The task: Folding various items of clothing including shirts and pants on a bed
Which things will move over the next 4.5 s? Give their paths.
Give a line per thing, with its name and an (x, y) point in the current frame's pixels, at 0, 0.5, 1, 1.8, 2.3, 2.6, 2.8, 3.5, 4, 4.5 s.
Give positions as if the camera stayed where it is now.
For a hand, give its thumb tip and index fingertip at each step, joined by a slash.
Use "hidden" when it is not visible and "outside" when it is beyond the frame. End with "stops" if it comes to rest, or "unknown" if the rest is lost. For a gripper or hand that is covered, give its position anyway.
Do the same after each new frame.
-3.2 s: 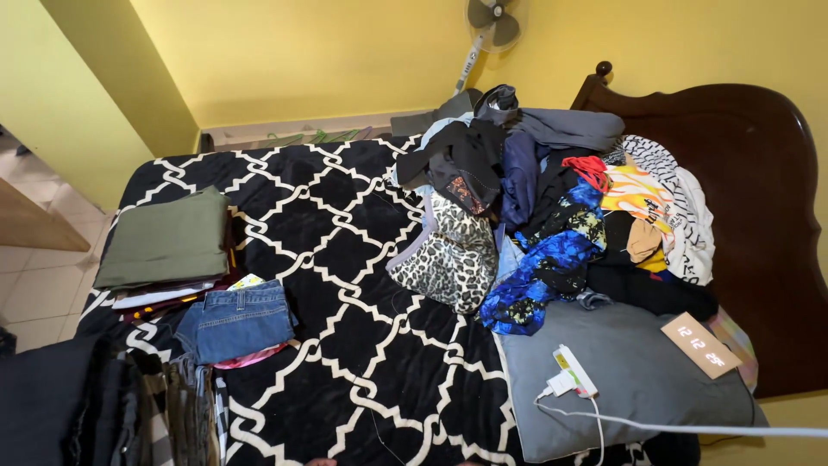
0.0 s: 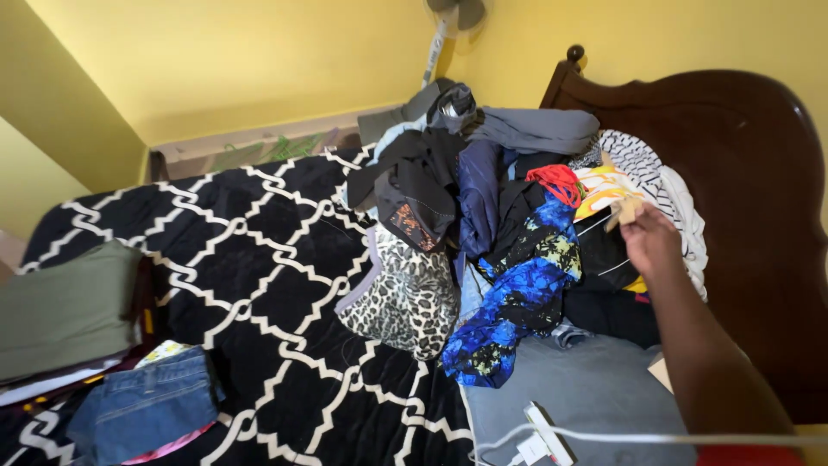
peach printed t-shirt: (626, 208) (682, 149) (571, 301) (319, 428) outside outside outside outside outside outside
right hand: (639, 214)/(644, 203) (739, 130)/(773, 114) (641, 135)/(674, 78) (519, 376)/(514, 358) outside (322, 437)/(326, 432) (313, 427)/(328, 400) (360, 415)/(338, 412) outside (338, 456)/(339, 450)

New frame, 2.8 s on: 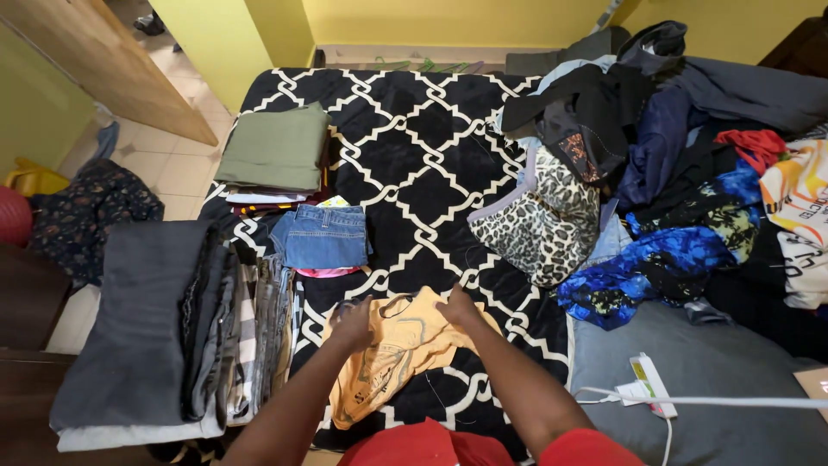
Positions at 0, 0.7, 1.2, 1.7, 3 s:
peach printed t-shirt: (399, 344) (423, 327) (419, 339) (420, 357) (394, 367)
left hand: (371, 333)/(370, 297) (351, 295)/(356, 287) (267, 337)/(282, 333) (371, 317)/(374, 312) (393, 352)/(418, 306)
right hand: (434, 303)/(447, 288) (512, 290)/(496, 280) (597, 347)/(595, 337) (480, 317)/(479, 314) (430, 351)/(427, 325)

